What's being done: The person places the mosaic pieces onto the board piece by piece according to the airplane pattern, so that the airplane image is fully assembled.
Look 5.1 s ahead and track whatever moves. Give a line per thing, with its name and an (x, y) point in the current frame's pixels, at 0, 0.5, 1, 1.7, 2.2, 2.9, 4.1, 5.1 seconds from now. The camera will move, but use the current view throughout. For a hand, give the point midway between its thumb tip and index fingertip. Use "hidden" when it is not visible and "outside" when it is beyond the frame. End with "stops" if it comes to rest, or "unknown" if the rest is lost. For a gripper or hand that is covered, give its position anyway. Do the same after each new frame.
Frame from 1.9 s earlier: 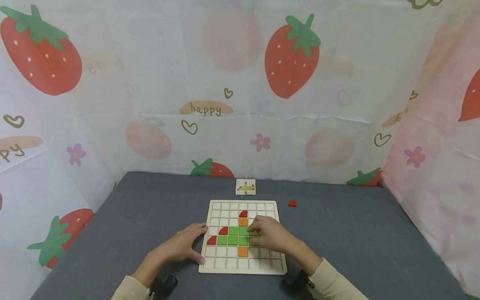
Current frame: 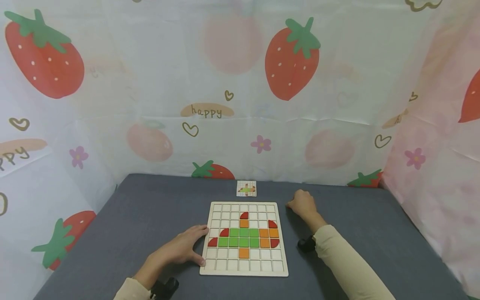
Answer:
red quarter-circle mosaic piece: hidden hidden hidden (292, 201) (290, 206) (276, 222) (249, 246) (244, 262)
right hand: (284, 202) (286, 202) (284, 200) (282, 201) (278, 206) (265, 220) (242, 243) (238, 257)

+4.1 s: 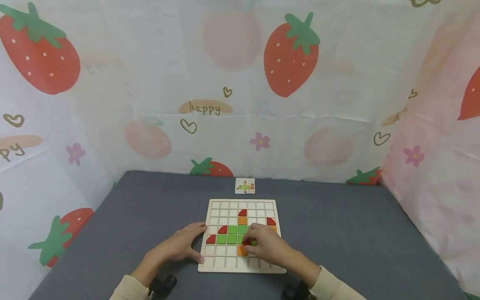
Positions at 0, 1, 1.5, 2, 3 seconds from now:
red quarter-circle mosaic piece: (247, 243) (243, 259) (243, 258) (243, 260) hidden
right hand: (240, 240) (237, 254) stops

